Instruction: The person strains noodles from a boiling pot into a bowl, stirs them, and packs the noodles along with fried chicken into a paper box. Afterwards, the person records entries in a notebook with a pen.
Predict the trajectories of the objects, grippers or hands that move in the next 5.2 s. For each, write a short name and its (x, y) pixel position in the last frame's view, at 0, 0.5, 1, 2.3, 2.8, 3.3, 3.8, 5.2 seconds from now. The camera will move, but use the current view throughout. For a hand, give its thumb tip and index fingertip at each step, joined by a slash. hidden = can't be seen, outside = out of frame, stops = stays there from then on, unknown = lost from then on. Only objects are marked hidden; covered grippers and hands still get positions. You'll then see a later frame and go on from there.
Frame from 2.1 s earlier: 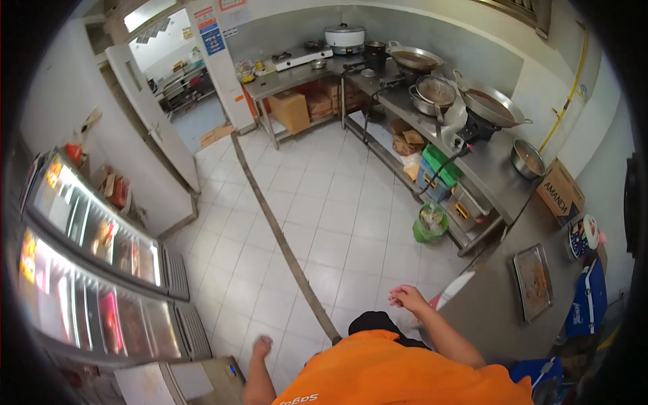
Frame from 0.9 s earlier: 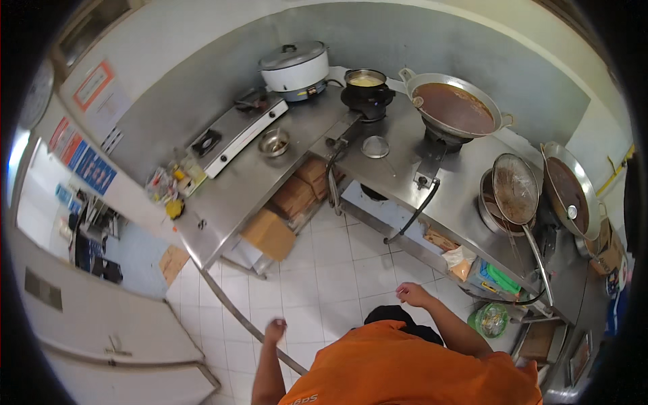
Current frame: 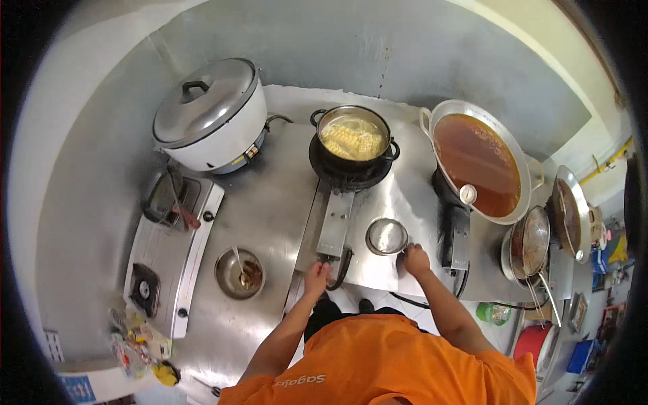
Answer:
wire mesh strainer: (387, 237) (384, 143) (363, 134) (353, 120) (358, 138) (348, 132) (362, 127) (377, 57)
steel mixing bowl: (240, 273) (240, 273) (240, 273) (240, 273) (240, 273) (243, 271) (243, 237) (332, 103)
metal spoon: (239, 263) (239, 263) (239, 263) (239, 263) (239, 263) (239, 260) (233, 237) (331, 112)
yellow noodles: (351, 139) (351, 139) (347, 142) (343, 137) (341, 137) (336, 132) (344, 125) (351, 59)
left hand: (326, 261)/(328, 264) (327, 264)/(335, 270) (336, 262)/(335, 266) (323, 270)/(315, 266) (227, 291)/(229, 297) (239, 287)/(239, 285) (237, 259)/(236, 255) (305, 99)/(303, 102)
right hand: (406, 251)/(410, 247) (417, 196)/(413, 178) (383, 137)/(383, 139) (377, 129)/(371, 119) (372, 140)/(375, 138) (371, 133)/(371, 139) (386, 138)/(384, 144) (418, 60)/(415, 69)

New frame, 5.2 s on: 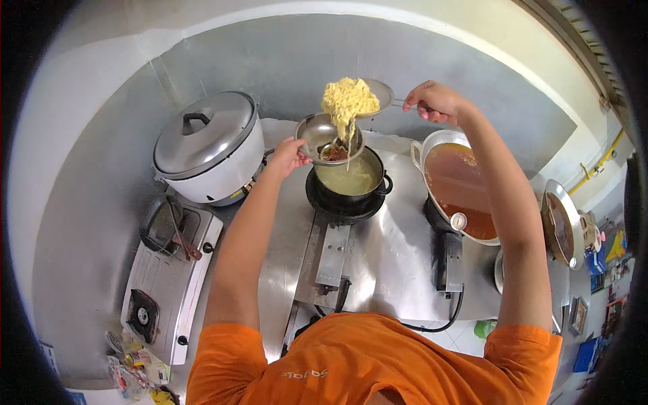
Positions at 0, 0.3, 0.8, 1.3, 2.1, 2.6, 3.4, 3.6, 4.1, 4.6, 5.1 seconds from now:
wire mesh strainer: (373, 97) (365, 119) (373, 104) (367, 127) (330, 126) (345, 159) (340, 163) (343, 168) (341, 171) (353, 161) (340, 171)
steel mixing bowl: (329, 140) (336, 147) (323, 132) (301, 134) (313, 159) (272, 210) (263, 262) (263, 266) (268, 265) (271, 257) (275, 252)
metal spoon: (328, 148) (329, 136) (332, 114) (299, 114) (318, 143) (272, 184) (260, 237) (259, 240) (264, 240) (266, 232) (271, 228)
yellow noodles: (348, 100) (349, 130) (324, 139) (301, 140) (313, 166) (276, 215) (268, 266) (268, 270) (273, 270) (276, 261) (281, 257)
left hand: (304, 136)/(301, 138) (309, 141)/(311, 145) (299, 134)/(301, 138) (286, 144)/(289, 147) (290, 168)/(294, 172) (250, 230)/(253, 229) (245, 283)/(247, 282) (245, 288)/(247, 288) (249, 287)/(252, 286) (251, 279)/(254, 278) (255, 273)/(258, 271)
right hand: (410, 98)/(407, 106) (397, 125)/(397, 127) (412, 131)/(411, 125) (404, 151)/(400, 156) (387, 139)/(380, 134) (371, 162)/(371, 161) (369, 160)/(367, 159) (372, 161)/(371, 159) (373, 172)/(370, 177) (380, 164)/(381, 164) (364, 178)/(365, 185)

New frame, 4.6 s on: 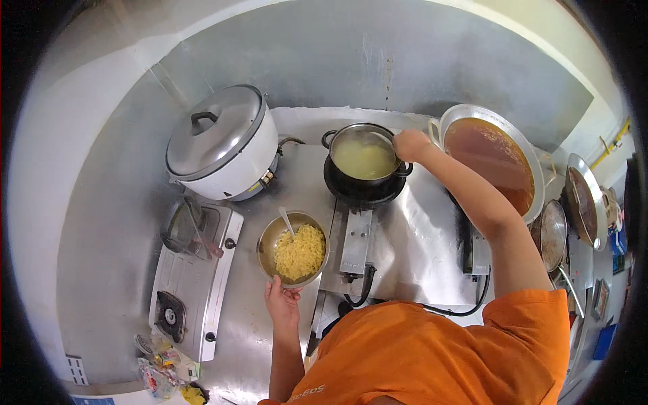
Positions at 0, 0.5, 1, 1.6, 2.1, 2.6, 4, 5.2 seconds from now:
wire mesh strainer: (373, 143) (360, 155) (334, 154) (375, 137) (357, 159) (370, 118) (373, 151) (339, 167)
steel mixing bowl: (294, 248) (298, 244) (320, 189) (318, 171) (315, 173) (314, 159) (297, 250) (323, 183)
metal spoon: (288, 224) (292, 219) (317, 172) (319, 147) (317, 149) (315, 137) (294, 228) (320, 155)
yellow noodles: (300, 252) (304, 248) (322, 195) (321, 177) (319, 180) (317, 166) (301, 255) (325, 192)
left hand: (275, 272)/(278, 270) (279, 266)/(281, 263) (301, 203)/(303, 206) (298, 184)/(302, 186) (291, 187)/(295, 188) (296, 171)/(300, 172) (276, 268)/(276, 268) (301, 197)/(305, 199)
right hand: (401, 144)/(402, 144) (385, 160)/(387, 167) (390, 169)/(384, 161) (402, 146)/(401, 141) (385, 166)/(388, 170) (405, 140)/(399, 145) (404, 151)/(406, 152) (398, 185)/(387, 172)

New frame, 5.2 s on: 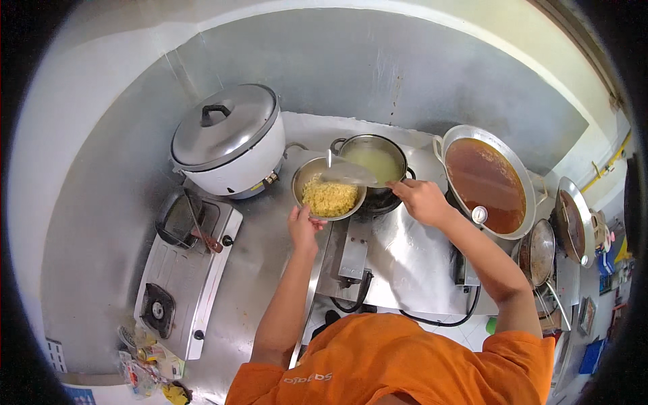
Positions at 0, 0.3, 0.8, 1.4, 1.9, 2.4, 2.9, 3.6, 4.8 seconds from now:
wire mesh strainer: (348, 173) (380, 163) hidden hidden hidden hidden hidden hidden hidden
steel mixing bowl: (329, 188) (339, 202) (480, 312) (537, 328) (565, 303) (570, 327) (564, 386) hidden (599, 337)
metal spoon: (329, 161) (340, 174) (502, 283) (554, 312) (575, 285) (579, 318) hidden hidden (600, 335)
yellow noodles: (330, 196) (339, 209) (480, 317) (533, 336) (564, 307) (568, 330) (561, 389) hidden (599, 337)
left hand: (307, 199)/(309, 203) (313, 218)/(315, 217) (450, 320)/(452, 311) (528, 330)/(527, 323) (559, 305)/(556, 304) (574, 320)/(568, 311) (570, 375)/(568, 375) unknown
right hand: (403, 194)/(393, 182) (408, 178)/(408, 172) (574, 314)/(578, 302) unknown

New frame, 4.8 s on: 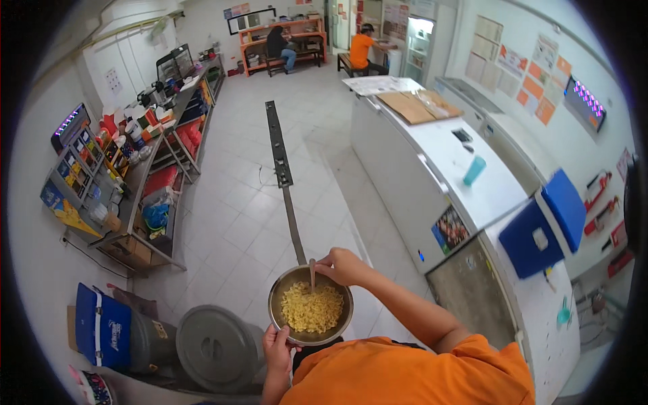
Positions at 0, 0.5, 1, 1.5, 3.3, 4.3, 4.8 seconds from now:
steel mixing bowl: (310, 305) (281, 199) (247, 139) (249, 103) (227, 66) (206, 71) (200, 77)
metal spoon: (312, 275) (288, 176) (247, 115) (258, 89) (228, 61) (209, 65) (202, 70)
yellow noodles: (311, 308) (284, 201) (247, 141) (249, 104) (228, 67) (207, 71) (200, 77)
left hand: (284, 323)/(288, 321) (258, 208)/(262, 206) (233, 143)/(235, 143) (237, 106)/(238, 108) (223, 68)/(224, 69) (204, 73)/(205, 73) (199, 79)/(199, 79)
right hand: (315, 269)/(319, 264) (288, 165)/(289, 163) (246, 117)/(248, 117) (259, 83)/(260, 88) (229, 59)/(229, 61) (208, 63)/(209, 64) (200, 69)/(202, 70)

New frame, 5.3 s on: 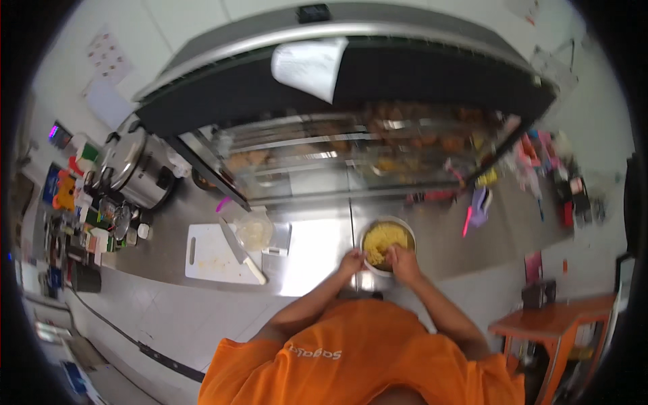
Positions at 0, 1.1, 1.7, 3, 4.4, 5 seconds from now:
metal spoon: (386, 253) (394, 236) (399, 238) (393, 230) (391, 242) (393, 243)
right hand: (391, 244)/(389, 249) (399, 239)/(398, 237) (427, 232)/(417, 235) (399, 231)/(398, 229) (398, 243)/(396, 240) (407, 233)/(401, 236)

